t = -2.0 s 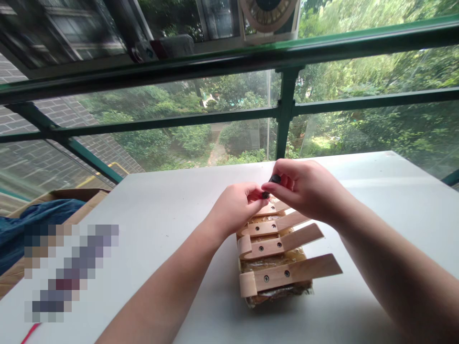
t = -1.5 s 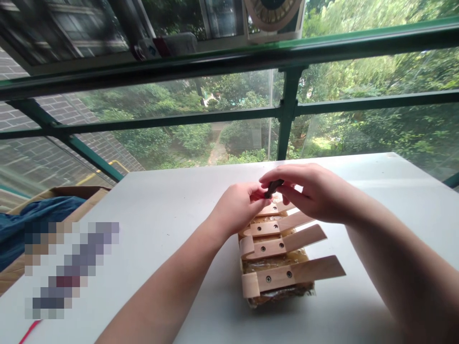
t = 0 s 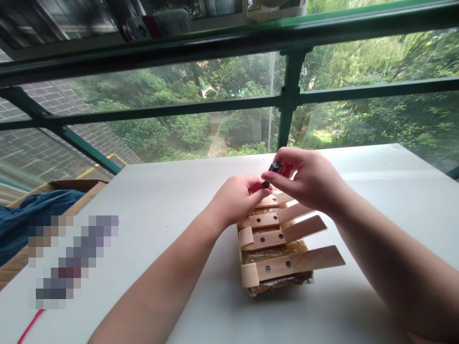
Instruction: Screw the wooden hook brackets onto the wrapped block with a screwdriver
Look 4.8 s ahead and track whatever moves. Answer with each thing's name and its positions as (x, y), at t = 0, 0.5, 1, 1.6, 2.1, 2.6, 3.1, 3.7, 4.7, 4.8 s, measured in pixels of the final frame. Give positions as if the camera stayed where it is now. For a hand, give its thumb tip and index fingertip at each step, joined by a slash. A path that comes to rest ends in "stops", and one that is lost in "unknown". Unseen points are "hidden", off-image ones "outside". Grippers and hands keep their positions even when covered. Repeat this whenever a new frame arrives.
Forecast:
left hand: (272, 192)/(265, 200) (270, 185)/(268, 193) (269, 187)/(269, 195) (272, 190)/(269, 195) (270, 189)/(265, 192) (269, 189)/(265, 196) (272, 191)/(267, 187) stops
right hand: (267, 176)/(278, 178) (273, 179)/(261, 163) (269, 176)/(265, 168) (260, 176)/(265, 177) (260, 172)/(266, 175) (270, 174)/(267, 171) (267, 171)/(277, 169) (279, 180)/(263, 167) (270, 177)/(280, 173) (270, 176)/(279, 172)

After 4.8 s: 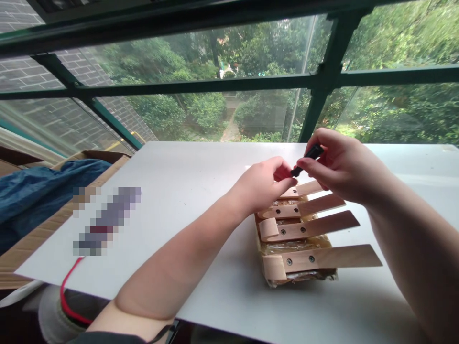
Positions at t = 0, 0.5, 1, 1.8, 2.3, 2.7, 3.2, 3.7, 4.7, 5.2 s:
left hand: (297, 182)/(291, 179) (294, 179)/(290, 181) (294, 180)/(291, 185) (296, 178)/(295, 189) (298, 180)/(291, 179) (296, 179)/(288, 182) (296, 178)/(291, 184) (296, 177)/(292, 186) (297, 180)/(292, 179) (295, 180)/(288, 183)
right hand: (299, 165)/(311, 161) (309, 173)/(296, 152) (298, 165)/(302, 163) (301, 156)/(303, 159) (297, 157)/(306, 164) (307, 170)/(292, 155) (301, 165)/(307, 163) (310, 170)/(301, 156) (299, 158)/(312, 158) (307, 166)/(294, 159)

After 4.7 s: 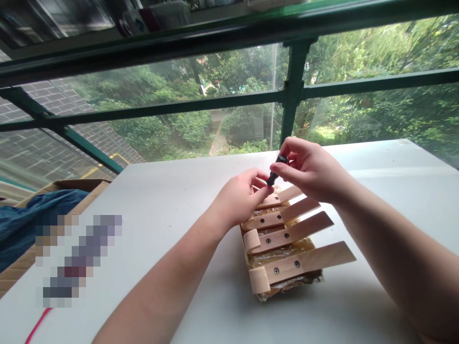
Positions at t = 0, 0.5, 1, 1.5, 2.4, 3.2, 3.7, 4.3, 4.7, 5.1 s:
left hand: (275, 188)/(272, 187) (273, 189)/(268, 192) (274, 191)/(271, 189) (272, 189)/(270, 191) (261, 177)/(264, 181) (256, 174)/(257, 174) (253, 175)/(253, 167) (258, 178)/(262, 173) (266, 190)/(267, 186) (272, 194)/(267, 187)
right hand: (272, 169)/(284, 167) (278, 177)/(267, 171) (270, 182)/(283, 174) (277, 174)/(265, 163) (272, 174)/(270, 171) (270, 175)/(269, 172) (270, 175)/(269, 172) (270, 176)/(270, 173) (271, 176)/(269, 172) (270, 180)/(272, 175)

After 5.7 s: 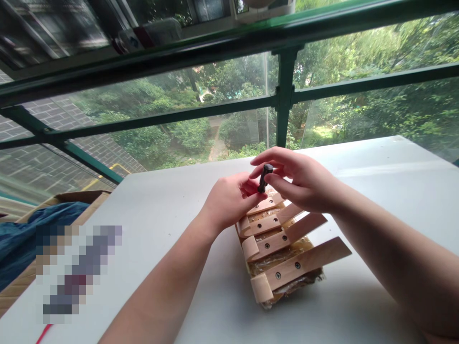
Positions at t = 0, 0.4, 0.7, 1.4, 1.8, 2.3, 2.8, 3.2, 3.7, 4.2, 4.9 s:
left hand: (268, 196)/(261, 193) (269, 197)/(262, 192) (272, 196)/(256, 179) (270, 194)/(262, 172) (272, 191)/(258, 178) (265, 190)/(265, 176) (270, 192)/(259, 177) (263, 184)/(272, 171) (274, 193)/(267, 182) (271, 189)/(271, 179) (259, 198)/(267, 185)
right hand: (270, 181)/(254, 169) (270, 175)/(267, 173) (268, 178)/(265, 175) (270, 177)/(270, 181) (277, 177)/(267, 180) (285, 179)/(268, 181) (285, 181)/(268, 182) (286, 178)/(273, 180) (285, 180)/(272, 178) (273, 180)/(267, 177) (273, 175)/(262, 172)

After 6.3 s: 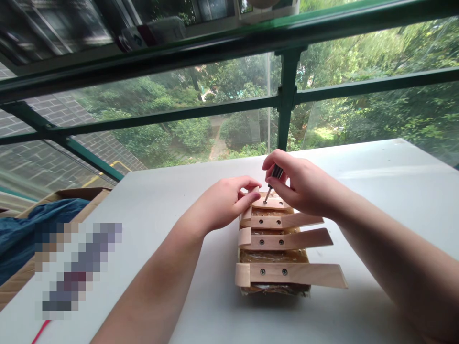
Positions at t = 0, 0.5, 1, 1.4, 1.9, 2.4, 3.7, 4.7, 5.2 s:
left hand: (261, 195)/(262, 192) (258, 194)/(257, 199) (264, 198)/(267, 194) (274, 198)/(272, 197) (274, 198)/(270, 203) (275, 201)/(270, 199) (275, 201)/(273, 197) (273, 201)/(276, 199) (269, 193)/(272, 203)
right hand: (272, 181)/(266, 174) (277, 183)/(259, 174) (267, 182)/(276, 180) (263, 185)/(281, 183) (267, 189)/(267, 186) (286, 186)/(270, 184) (267, 183)/(284, 177) (283, 177)/(282, 159) (281, 178)/(277, 170)

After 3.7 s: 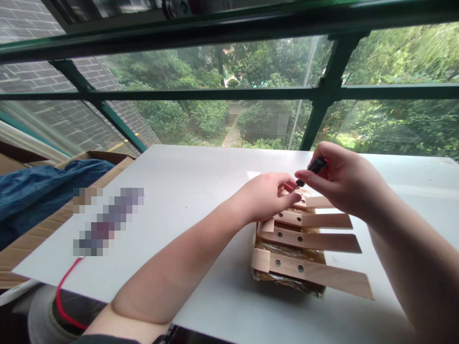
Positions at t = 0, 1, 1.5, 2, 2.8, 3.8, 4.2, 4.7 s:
left hand: (303, 196)/(298, 192) (301, 196)/(302, 195) (299, 187)/(297, 198) (299, 174)/(292, 181) (319, 172)/(305, 164) (321, 178)/(309, 170) (315, 176)/(315, 169) (310, 175)/(315, 170)
right hand: (298, 176)/(319, 174) (319, 173)/(323, 154) (317, 174)/(316, 164) (315, 172)/(321, 170) (322, 170)/(321, 175) (324, 173)/(316, 177) (326, 173)/(312, 175) (325, 172)/(315, 177)

